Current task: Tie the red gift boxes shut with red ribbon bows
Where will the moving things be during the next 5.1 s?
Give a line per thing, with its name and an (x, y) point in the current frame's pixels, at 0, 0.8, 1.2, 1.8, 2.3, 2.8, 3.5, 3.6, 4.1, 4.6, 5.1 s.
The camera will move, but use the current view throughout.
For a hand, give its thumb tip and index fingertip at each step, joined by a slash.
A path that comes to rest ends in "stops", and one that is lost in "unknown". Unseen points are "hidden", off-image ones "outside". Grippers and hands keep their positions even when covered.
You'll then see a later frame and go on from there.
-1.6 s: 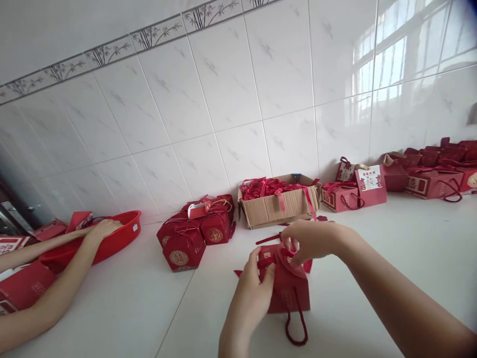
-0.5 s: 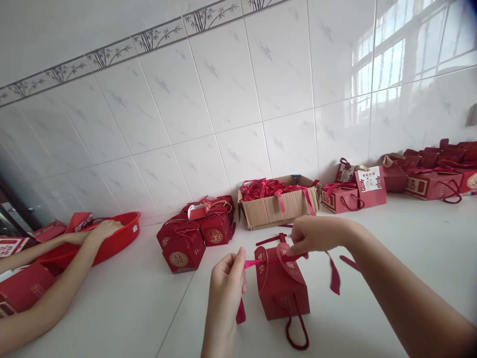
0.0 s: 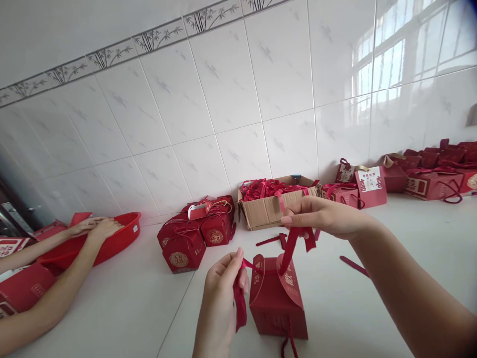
red gift box with rope handle: (277, 299) (283, 309) (284, 310) (273, 295) (269, 307) (277, 312) (275, 314) (273, 314) (265, 316) (267, 315) (277, 311)
red satin ribbon: (290, 248) (295, 240) (295, 239) (289, 245) (284, 248) (290, 250) (288, 256) (287, 257) (283, 260) (285, 258) (292, 252)
left hand: (244, 248)/(238, 281) (237, 251)/(231, 282) (229, 242)/(225, 244) (244, 224)/(242, 220) (222, 227)/(223, 245) (223, 229)/(225, 240) (210, 226)/(214, 235) (211, 226)/(218, 244) (196, 232)/(210, 238) (214, 226)/(213, 231) (211, 225)/(210, 228)
right hand: (282, 221)/(305, 228) (292, 199)/(299, 213) (299, 192)/(305, 204) (300, 212)/(291, 218) (294, 203)/(296, 198) (298, 199)/(295, 191) (295, 197)/(296, 199) (295, 197)/(296, 199) (295, 192)/(296, 201) (299, 184)/(297, 189) (303, 180)/(302, 184)

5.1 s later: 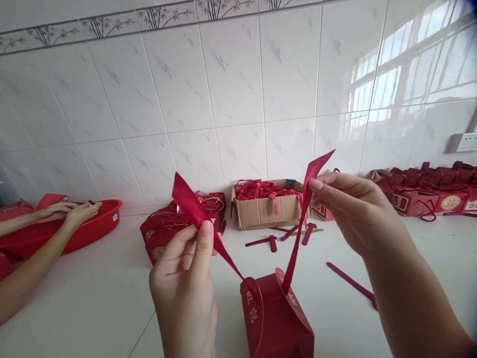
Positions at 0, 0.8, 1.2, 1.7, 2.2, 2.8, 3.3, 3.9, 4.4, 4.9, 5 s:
red gift box with rope handle: (276, 319) (281, 319) (281, 319) (282, 319) (283, 318) (283, 318) (283, 318) (283, 318) (283, 332) (279, 329) (281, 327)
red satin ribbon: (294, 257) (300, 254) (300, 254) (299, 255) (307, 271) (307, 269) (273, 244) (265, 223) (270, 241) (274, 292) (275, 291)
left hand: (209, 221)/(206, 224) (219, 221)/(220, 227) (222, 221)/(219, 227) (218, 222)/(219, 226) (264, 231)/(260, 247) (267, 234)/(261, 258) (258, 231)/(253, 253) (262, 239)/(264, 234) (227, 228)/(221, 213) (160, 306)/(168, 296) (168, 316)/(174, 311)
right hand: (310, 184)/(308, 188) (313, 181)/(309, 189) (313, 183)/(311, 187) (313, 180)/(309, 186) (269, 214)/(265, 221) (266, 227)/(261, 233) (282, 240)/(268, 253) (285, 228)/(264, 230) (306, 240)/(297, 249) (359, 298)/(362, 313) (357, 295)/(359, 307)

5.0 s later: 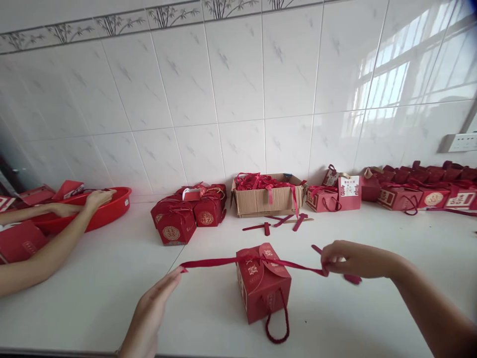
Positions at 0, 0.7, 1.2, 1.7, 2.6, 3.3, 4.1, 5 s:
red satin ribbon: (262, 259) (261, 260) (260, 263) (259, 266) (257, 264) (266, 266) (268, 268) (259, 258)
left hand: (178, 272)/(182, 271) (251, 265)/(247, 259) (254, 265)/(239, 271) (255, 268)/(237, 275) (242, 273)/(254, 273) (255, 274)/(266, 265) (261, 270)/(275, 275) (243, 259)/(246, 263)
right hand: (326, 263)/(327, 273) (272, 246)/(280, 254) (269, 253)/(284, 259) (273, 263)/(289, 261) (280, 247)/(281, 257) (260, 273)/(263, 278) (271, 281)/(272, 284) (273, 253)/(277, 261)

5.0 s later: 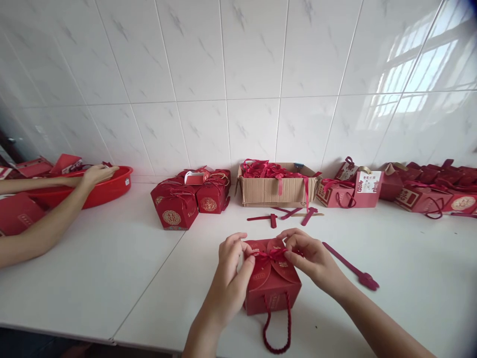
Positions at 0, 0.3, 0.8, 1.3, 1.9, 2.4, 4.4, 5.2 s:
red gift box with rope handle: (271, 276) (272, 276) (269, 285) (271, 288) (267, 294) (266, 292) (410, 208) (410, 208)
red satin ribbon: (268, 256) (268, 258) (265, 266) (264, 267) (264, 271) (264, 271) (416, 194) (416, 194)
dark red handle strip: (351, 266) (351, 266) (351, 266) (351, 266) (351, 266) (351, 266) (345, 256) (305, 249)
left hand: (249, 254)/(253, 259) (255, 250)/(256, 263) (255, 252)/(243, 270) (253, 254)/(239, 277) (246, 256)/(236, 273) (244, 250)/(231, 271) (232, 243)/(228, 239) (208, 235)/(204, 233)
right hand: (285, 251)/(289, 260) (281, 255)/(281, 262) (282, 264)/(289, 280) (282, 263)/(289, 280) (281, 264)/(290, 279) (280, 269)/(290, 286) (291, 241)/(291, 224) (300, 228)/(299, 229)

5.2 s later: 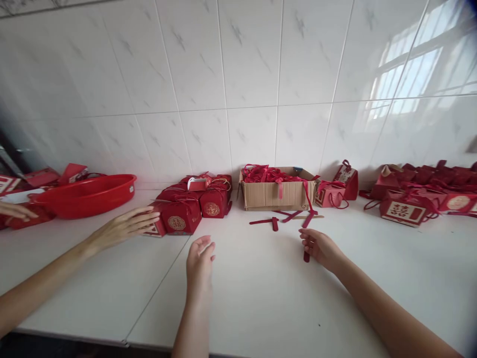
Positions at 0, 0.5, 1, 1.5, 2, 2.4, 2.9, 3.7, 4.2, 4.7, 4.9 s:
red gift box with gold emblem: (179, 213) (179, 215) (179, 217) (174, 220) (176, 220) (213, 226) (224, 224) (223, 220) (225, 217) (258, 262) (255, 269)
red satin ribbon: hidden hidden hidden hidden hidden hidden (309, 198) (305, 195) (392, 153) (416, 219) (370, 246)
left hand: (213, 239)/(209, 237) (190, 221)/(166, 220) (175, 223)/(168, 221) (181, 226)/(163, 217) (191, 224)/(160, 221) (214, 234)/(199, 226) (203, 228)/(196, 221) (226, 233)/(207, 208) (234, 220)/(206, 205) (261, 277)/(240, 239) (251, 281)/(229, 242)
right hand: (302, 230)/(300, 231) (299, 230)/(298, 230) (300, 231)/(299, 232) (300, 232)/(299, 234) (299, 233)/(298, 234) (299, 232)/(297, 234) (299, 232)/(297, 235) (307, 201)/(307, 206) (471, 143)/(467, 148) (453, 142)/(434, 153) (305, 216)/(308, 229)

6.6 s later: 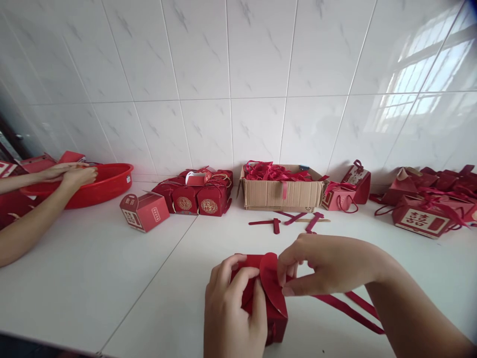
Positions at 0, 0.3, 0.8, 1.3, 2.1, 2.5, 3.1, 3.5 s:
red gift box with gold emblem: (265, 296) (264, 296) (260, 297) (257, 296) (258, 298) (258, 299) (259, 303) (261, 306)
red satin ribbon: (339, 304) (339, 310) (332, 317) (308, 325) (308, 301) (337, 250) (304, 305) (310, 312)
left hand: (256, 280)/(261, 276) (256, 281)/(258, 271) (253, 275)/(255, 275) (251, 269)/(250, 275) (245, 274)/(236, 261) (241, 273)/(236, 265) (221, 265)/(220, 258) (223, 266)/(220, 257)
right hand: (289, 294)/(284, 295) (290, 294)/(282, 296) (289, 284)/(284, 289) (264, 265)/(255, 262) (277, 237)/(275, 247) (418, 165)/(412, 177) (259, 250)/(258, 258) (259, 270)/(259, 285)

